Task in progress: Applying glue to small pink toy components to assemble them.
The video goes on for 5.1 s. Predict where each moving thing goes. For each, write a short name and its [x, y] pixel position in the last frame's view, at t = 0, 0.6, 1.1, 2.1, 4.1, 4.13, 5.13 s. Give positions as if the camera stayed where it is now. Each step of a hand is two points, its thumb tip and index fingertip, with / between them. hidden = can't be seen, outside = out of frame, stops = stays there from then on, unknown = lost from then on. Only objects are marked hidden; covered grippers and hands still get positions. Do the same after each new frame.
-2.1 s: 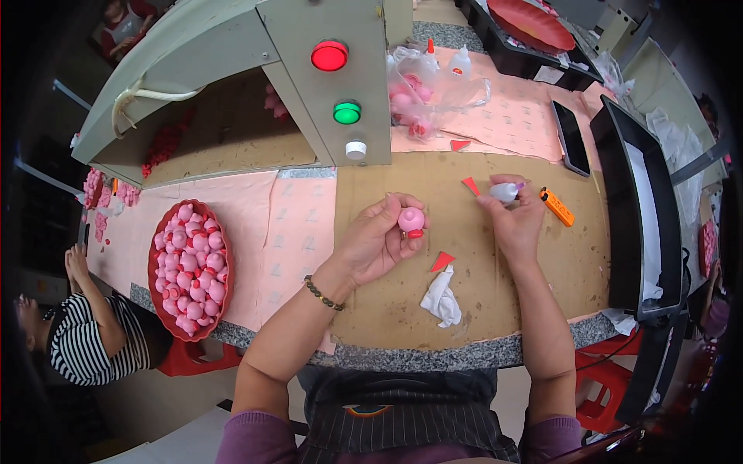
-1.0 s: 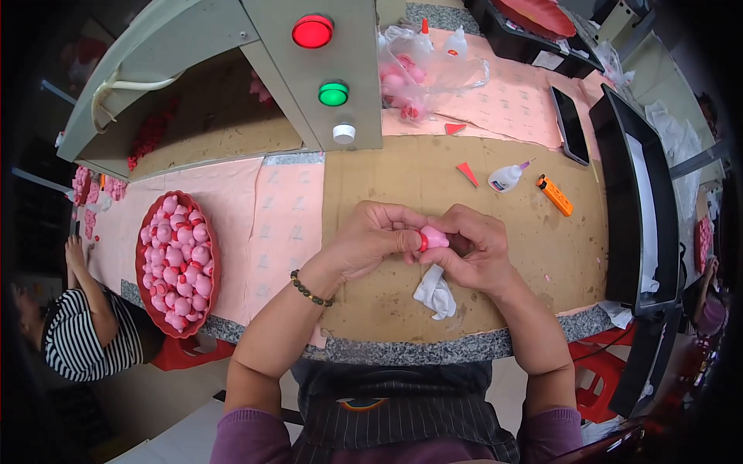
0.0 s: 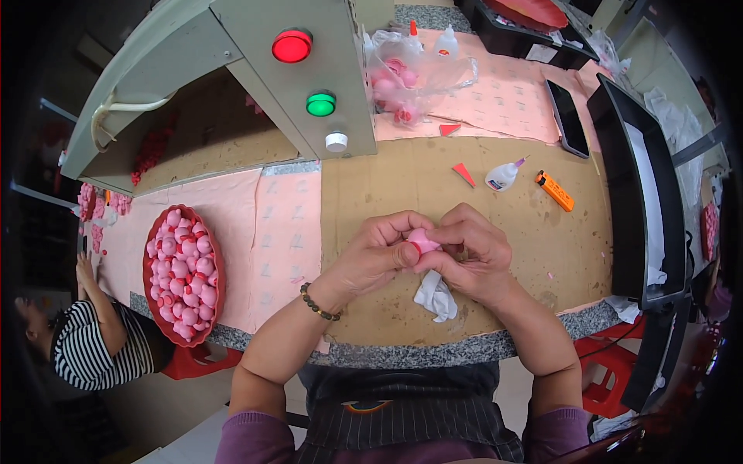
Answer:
small pink toy figure with red trim: [421, 242] [422, 233] [433, 252] [425, 234] [432, 251] [433, 251] [436, 216]
left hand: [410, 248]/[435, 233] [423, 251]/[427, 217] [424, 259]/[430, 238] [432, 249]/[433, 224] [428, 265]/[431, 242] [429, 265]/[431, 242] [434, 224]/[438, 207]
right hand: [417, 264]/[431, 238] [424, 248]/[425, 210] [433, 264]/[432, 238] [439, 250]/[428, 219] [426, 269]/[446, 251] [427, 269]/[446, 250] [433, 231]/[444, 212]

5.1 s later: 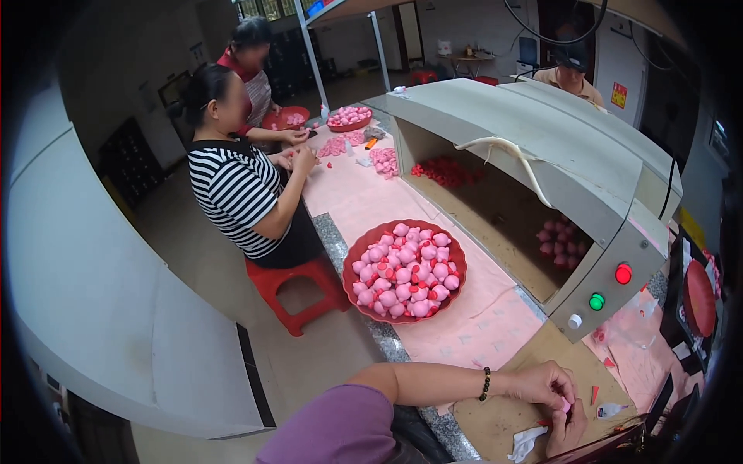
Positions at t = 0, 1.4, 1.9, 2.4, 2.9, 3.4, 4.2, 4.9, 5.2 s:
small pink toy figure with red trim: [564, 405] [552, 413] [555, 410] [547, 412] [554, 405] [551, 401] stops
translucent glue bottle with purple nozzle: [609, 409] [609, 409] [609, 409] [609, 409] [609, 409] [609, 409] [606, 412] [577, 415] [575, 415]
wide red triangular scrap: hidden [565, 412] hidden hidden hidden [548, 421] [557, 423] stops
left hand: [560, 407]/[570, 401] [544, 409]/[559, 407] [550, 412]/[567, 400] [543, 417]/[556, 409] [549, 411]/[562, 400] [545, 414]/[563, 400] stops
right hand: [558, 410]/[567, 406] [538, 418]/[549, 413] [543, 415]/[563, 423] [535, 418]/[553, 424] [537, 416]/[557, 419] [552, 420]/[563, 418] [598, 411]/[606, 403] [570, 415]/[576, 410] [568, 417]/[576, 410]

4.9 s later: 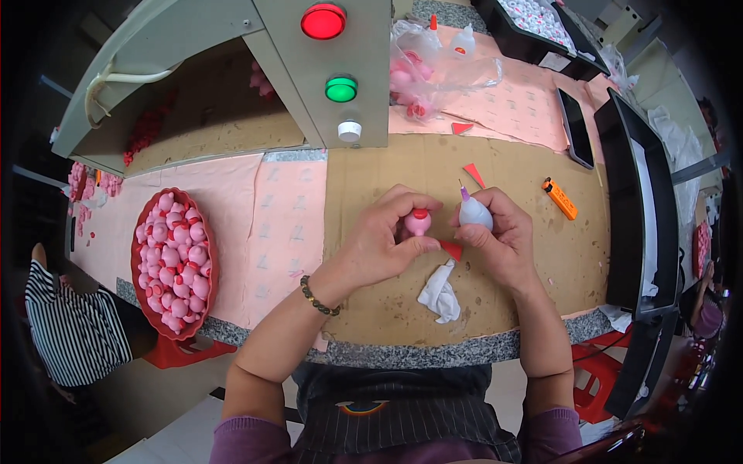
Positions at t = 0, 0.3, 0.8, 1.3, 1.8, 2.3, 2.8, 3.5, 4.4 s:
translucent glue bottle with purple nozzle: [474, 213] [470, 217] [505, 218] [493, 230] stops
right hand: [461, 228]/[465, 213] [459, 234]/[463, 215] [487, 238]/[497, 215] [479, 247]/[488, 232] stops

